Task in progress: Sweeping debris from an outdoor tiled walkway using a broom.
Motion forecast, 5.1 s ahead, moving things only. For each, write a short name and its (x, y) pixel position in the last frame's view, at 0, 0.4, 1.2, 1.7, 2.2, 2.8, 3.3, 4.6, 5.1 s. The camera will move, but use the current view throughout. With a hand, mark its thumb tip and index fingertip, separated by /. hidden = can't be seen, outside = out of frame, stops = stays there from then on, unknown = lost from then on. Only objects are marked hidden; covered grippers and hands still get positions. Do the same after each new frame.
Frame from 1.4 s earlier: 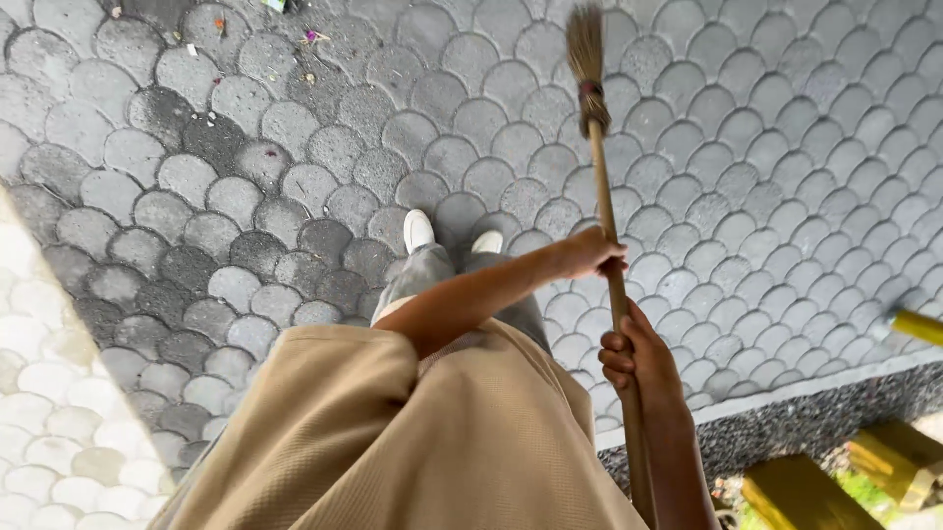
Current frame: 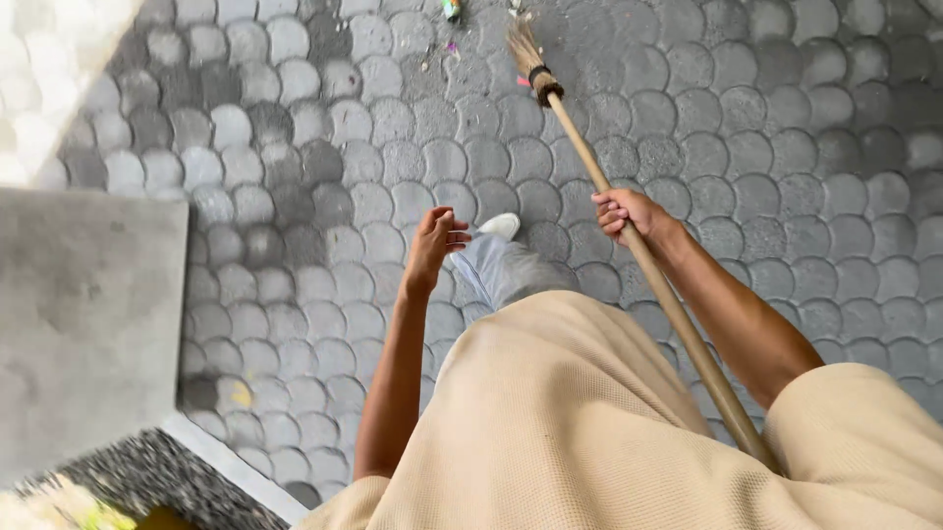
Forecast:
wooden-handled stick broom: (613, 209) (491, 350) (612, 218) (484, 270) (435, 416) (356, 458) (416, 311) (295, 396) (323, 258)
left hand: (447, 211)/(451, 208) (454, 368)/(464, 359) (617, 199)/(622, 201) (443, 234)/(415, 249) (452, 418)/(457, 423) (369, 486)/(384, 487) (409, 341)/(424, 346) (299, 416)/(316, 412) (318, 295)/(335, 302)
right hand: (594, 199)/(599, 198) (502, 366)/(497, 362) (618, 245)/(618, 238) (505, 288)/(499, 294) (510, 506)/(513, 492) (351, 462)/(362, 431) (413, 306)/(416, 294) (296, 397)/(307, 375) (326, 262)/(339, 243)

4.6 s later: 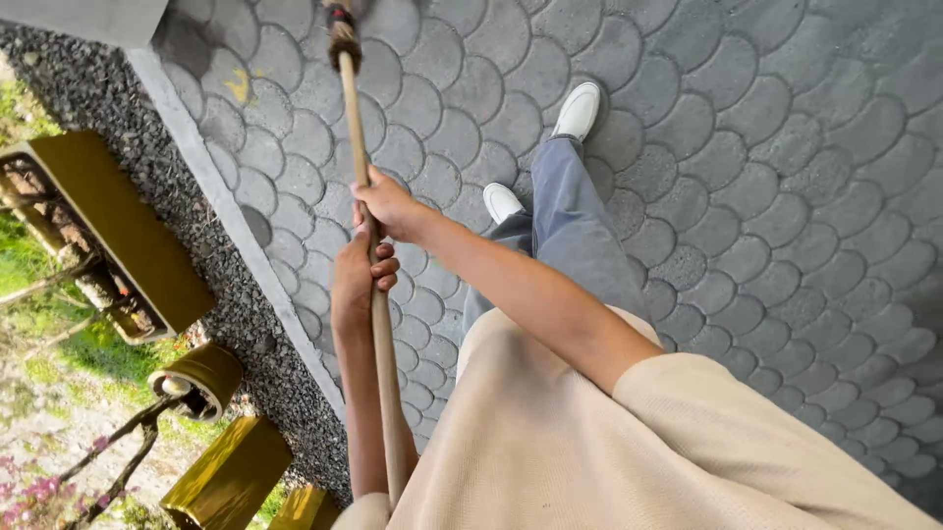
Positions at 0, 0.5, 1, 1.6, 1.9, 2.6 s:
wooden-handled stick broom: (364, 191) (539, 67) (613, 46) outside outside outside
left hand: (368, 226)/(387, 234) (517, 126)/(525, 148) (597, 81)/(602, 106) outside/(467, 17) outside/(583, 33) outside
right hand: (360, 191)/(377, 167) (529, 71)/(551, 51) (600, 52)/(610, 51) outside outside outside

